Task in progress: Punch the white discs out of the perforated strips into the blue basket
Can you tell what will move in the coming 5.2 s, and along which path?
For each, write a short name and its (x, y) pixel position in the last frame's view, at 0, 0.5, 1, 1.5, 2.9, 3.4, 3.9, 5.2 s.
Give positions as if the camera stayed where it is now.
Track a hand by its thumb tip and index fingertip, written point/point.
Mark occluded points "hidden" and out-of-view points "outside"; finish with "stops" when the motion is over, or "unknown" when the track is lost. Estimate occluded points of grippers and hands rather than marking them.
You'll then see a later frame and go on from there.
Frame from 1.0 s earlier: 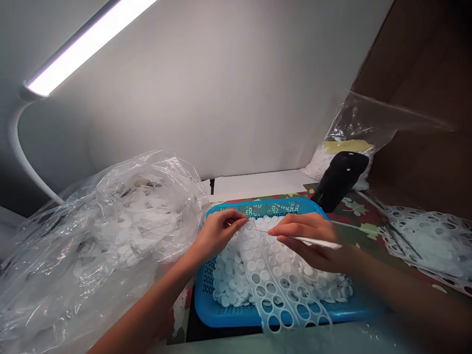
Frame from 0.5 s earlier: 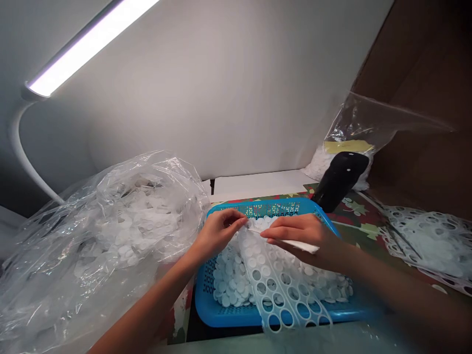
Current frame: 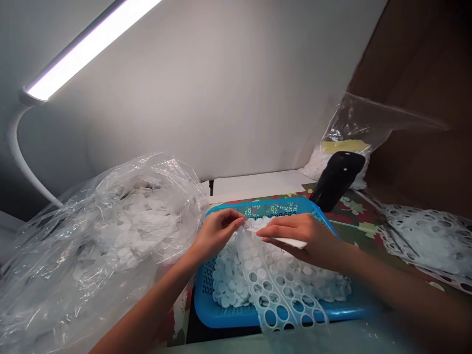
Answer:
white-handled craft knife: (278, 238) (286, 244) (275, 246) (272, 250) (270, 251) (274, 251) (274, 249) (286, 237)
left hand: (245, 220)/(247, 224) (244, 217)/(246, 221) (245, 219)/(247, 222) (247, 221)/(249, 224) (241, 214)/(242, 215) (235, 208)/(236, 212) (242, 217)/(250, 218) (245, 221)/(249, 216)
right hand: (273, 240)/(260, 239) (274, 250)/(264, 246) (273, 252)/(258, 250) (278, 248)/(258, 253) (271, 251)/(254, 249) (271, 256)/(255, 250) (271, 250)/(255, 246) (278, 242)/(264, 237)

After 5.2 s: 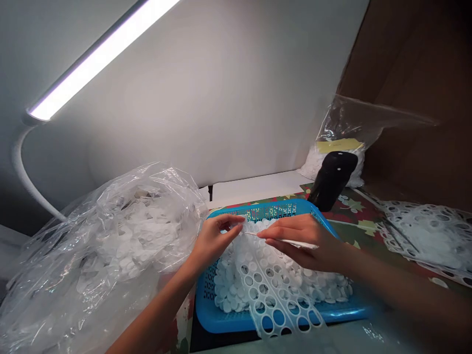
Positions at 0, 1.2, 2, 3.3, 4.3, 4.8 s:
white-handled craft knife: (282, 240) (277, 228) (279, 247) (269, 250) stops
left hand: (242, 225)/(246, 221) (240, 223)/(243, 217) (238, 222)/(243, 214) (240, 226)/(243, 215) (240, 223)/(239, 206) (234, 218)/(244, 215)
right hand: (273, 245)/(260, 242) (271, 233)/(256, 227) (272, 253)/(257, 246) (270, 251)/(251, 248) (270, 245)/(252, 241) (269, 248)/(251, 244)

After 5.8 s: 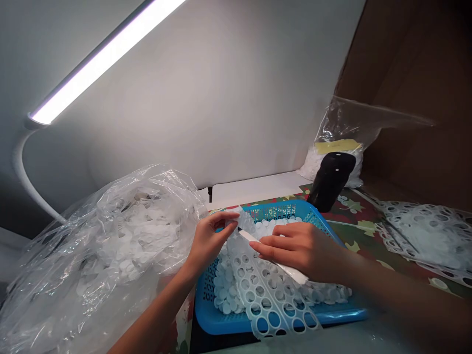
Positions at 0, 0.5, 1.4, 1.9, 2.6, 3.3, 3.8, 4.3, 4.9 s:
white-handled craft knife: (271, 254) (268, 247) (276, 256) (277, 251) (278, 251) (285, 242) (283, 255) (298, 230) (290, 208)
left hand: (238, 223)/(240, 217) (241, 226)/(243, 219) (237, 223)/(237, 210) (237, 221)/(238, 209) (239, 227)/(241, 209) (241, 229)/(243, 208) (239, 226)/(240, 206) (242, 228)/(244, 211) (249, 241)/(254, 222)
right hand: (269, 254)/(252, 247) (271, 242)/(251, 241) (270, 256)/(256, 247) (272, 251)/(256, 244) (273, 251)/(257, 244) (277, 244)/(259, 235) (271, 257)/(260, 248) (288, 231)/(272, 223) (283, 211)/(269, 205)

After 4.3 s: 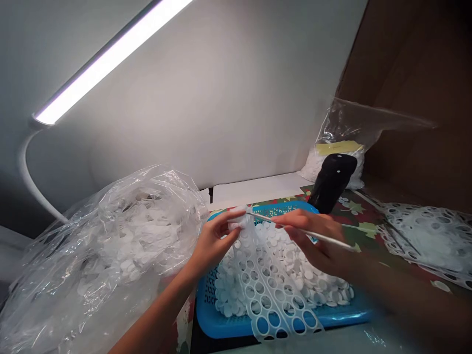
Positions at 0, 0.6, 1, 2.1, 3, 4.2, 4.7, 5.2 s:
white-handled craft knife: (300, 231) (291, 209) (289, 214) (304, 236) (295, 232) (304, 227) (298, 226) (301, 221)
left hand: (243, 229)/(246, 212) (251, 242)/(256, 223) (252, 243)/(259, 229) (253, 243)/(254, 217) (252, 243)/(254, 217) (250, 242)/(252, 214) stops
right hand: (289, 232)/(274, 225) (285, 212)/(271, 207) (274, 218)/(282, 221) (284, 238)/(274, 240) (278, 238)/(266, 233) (287, 231)/(281, 239) (280, 229)/(277, 239) (284, 227)/(273, 231)

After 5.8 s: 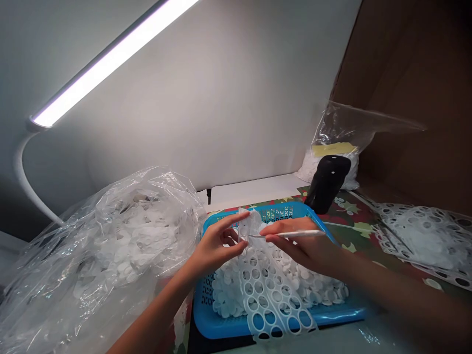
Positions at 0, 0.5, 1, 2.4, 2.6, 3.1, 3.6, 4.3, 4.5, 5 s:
white-handled craft knife: (287, 234) (289, 232) (286, 235) (281, 247) (279, 248) (290, 247) (285, 247) (278, 254) (279, 259) (274, 278)
white perforated strip: (264, 280) (264, 281) (264, 280) (264, 281) (264, 281) (265, 282) (264, 283) (264, 282) (263, 282) (258, 294)
left hand: (248, 244)/(250, 214) (248, 243)/(250, 214) (248, 243)/(250, 214) (244, 245)/(250, 212) (245, 246)/(250, 213) (245, 245)/(249, 213) (244, 245)/(249, 213) (242, 236)/(245, 210) (240, 229)/(244, 210) (249, 240)/(257, 240)
right hand: (270, 239)/(262, 240) (273, 235)/(267, 241) (269, 240)/(262, 244) (266, 251)/(256, 249) (266, 252)/(257, 250) (271, 251)/(269, 258) (267, 252)/(259, 252) (263, 257)/(252, 252) (264, 263)/(251, 255) (269, 273)/(257, 278)

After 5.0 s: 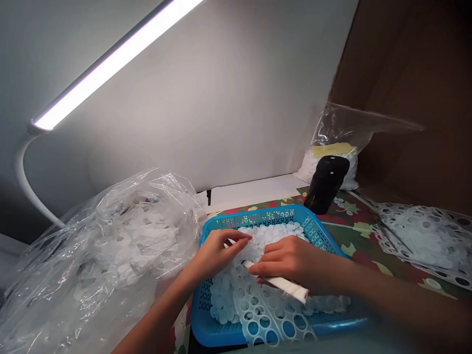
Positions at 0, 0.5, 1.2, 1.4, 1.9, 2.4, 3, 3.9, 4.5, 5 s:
white-handled craft knife: (274, 279) (302, 273) (297, 225) (294, 222) (291, 221) (288, 228) (285, 237) (287, 235) (280, 240) (289, 234)
white perforated strip: (258, 295) (257, 292) (252, 288) stops
left hand: (249, 241)/(256, 241) (232, 236)/(251, 230) (237, 226)/(240, 219) (235, 223)/(237, 216) (242, 230)/(242, 216) (244, 235)/(245, 213) (246, 239)/(248, 216) (243, 234)/(241, 208) (247, 239)/(247, 210) (243, 236)/(240, 205)
right hand: (269, 274)/(257, 279) (274, 272)/(266, 273) (278, 228)/(270, 232) (277, 226)/(270, 231) (275, 225)/(268, 230) (270, 230)/(259, 228) (267, 236)/(253, 233) (269, 236)/(258, 234) (265, 242)/(253, 238) (270, 237)/(264, 242)

